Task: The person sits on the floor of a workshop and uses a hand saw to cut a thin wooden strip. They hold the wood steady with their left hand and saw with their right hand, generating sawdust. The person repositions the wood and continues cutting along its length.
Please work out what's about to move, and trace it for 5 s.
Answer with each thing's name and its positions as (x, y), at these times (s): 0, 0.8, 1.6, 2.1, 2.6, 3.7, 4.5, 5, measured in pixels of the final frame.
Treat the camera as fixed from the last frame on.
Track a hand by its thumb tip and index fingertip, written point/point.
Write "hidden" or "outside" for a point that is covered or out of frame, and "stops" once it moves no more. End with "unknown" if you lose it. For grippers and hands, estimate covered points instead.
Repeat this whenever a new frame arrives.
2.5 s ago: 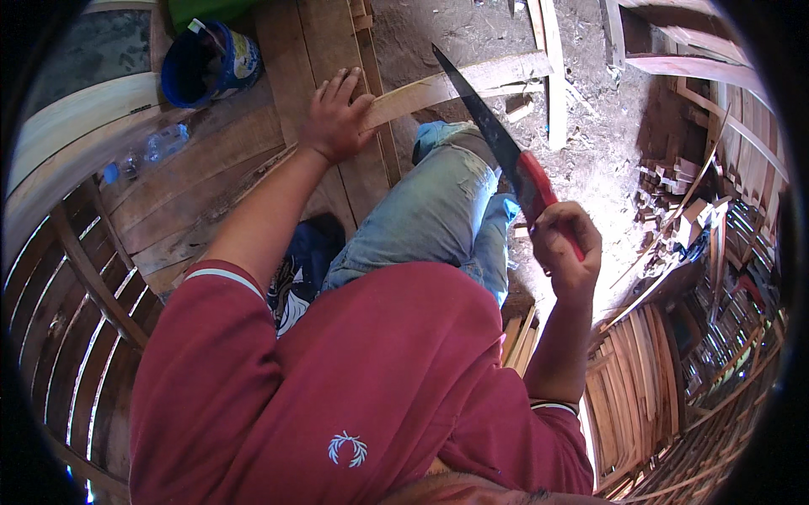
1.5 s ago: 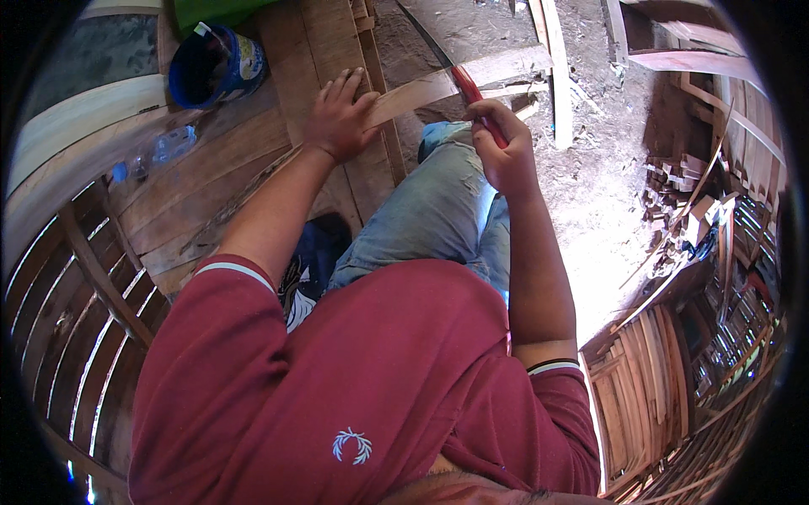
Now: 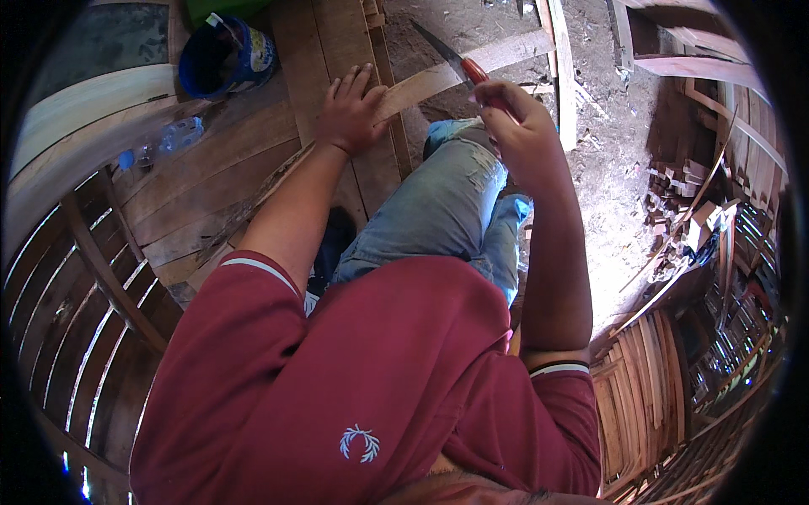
hand saw with red handle: (464, 67) (488, 106) (476, 79) (477, 76) (474, 64) (630, 49) (544, 85) (544, 58)
long thin wooden strip with bark edge: (402, 96) (401, 96) (409, 100) (408, 97) (409, 109) (406, 106) (422, 113) (366, 114)
left hand: (386, 115)/(384, 87) (387, 116)/(386, 87) (394, 122)/(391, 93) (389, 121)/(389, 92) (397, 125)/(392, 98) (395, 128)/(385, 101) (410, 132)/(399, 106) (425, 68)/(387, 50)
right hand: (490, 119)/(476, 101) (517, 168)/(506, 148) (508, 129)/(496, 118) (500, 112)/(487, 102) (492, 90)/(480, 79) (621, 97)/(622, 88) (556, 66)/(556, 73) (549, 31)/(545, 35)

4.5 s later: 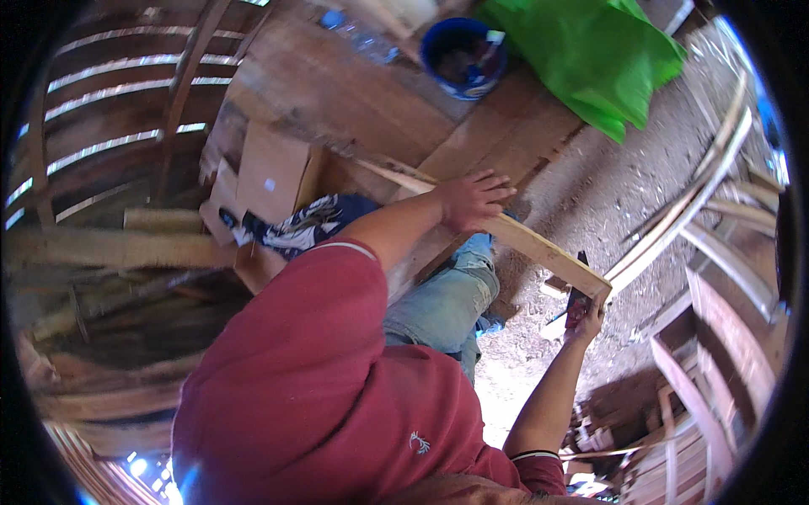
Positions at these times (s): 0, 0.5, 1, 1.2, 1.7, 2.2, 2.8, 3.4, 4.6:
hand saw with red handle: (579, 295) (599, 284) (579, 298) (577, 300) (581, 300) (596, 314) (572, 286) (561, 281) (546, 298)
long thin wooden strip with bark edge: (501, 227) (474, 187) (471, 204) (469, 201) (478, 197) (475, 204) stops
left hand: (482, 231)/(496, 211) (536, 216)/(533, 179) (472, 158)/(442, 127) (467, 156)/(437, 127) (474, 151)/(442, 122) (472, 158)/(444, 129) stops
right hand: (599, 295)/(593, 297) (621, 275)/(616, 274) (604, 290)/(596, 293) (598, 292)/(593, 295) (595, 304)/(591, 306) (572, 376)/(572, 374) (580, 331)/(576, 333) (567, 313)/(565, 314) (538, 349)/(535, 346)

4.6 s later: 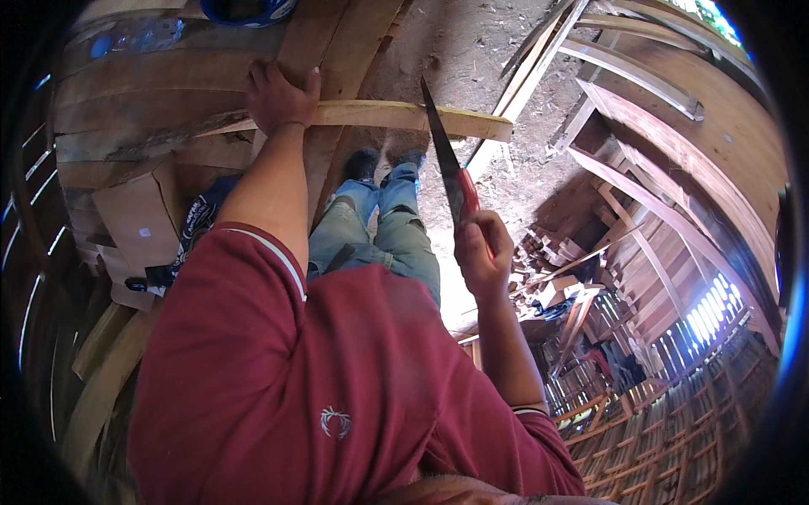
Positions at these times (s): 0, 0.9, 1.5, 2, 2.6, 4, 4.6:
hand saw with red handle: (451, 173) (461, 178) (427, 77) (464, 184) (427, 77) (451, 179) (446, 103)
right hand: (469, 224)/(464, 222) (478, 221)/(472, 219) (438, 94)/(433, 92) (488, 239)/(490, 238) (440, 93)/(435, 91) (466, 228)/(465, 229) (464, 99)/(460, 99)

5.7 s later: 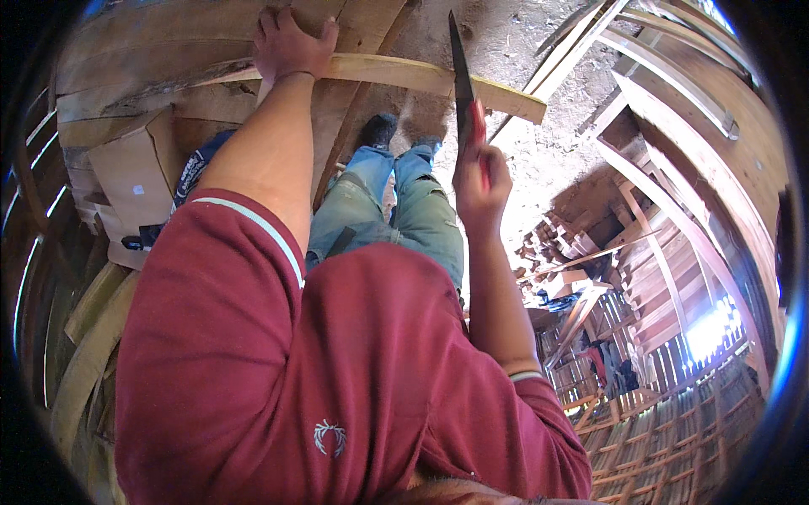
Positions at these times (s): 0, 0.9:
hand saw with red handle: (465, 101) (484, 161)
right hand: (470, 159)/(466, 157) (493, 229)/(494, 228)

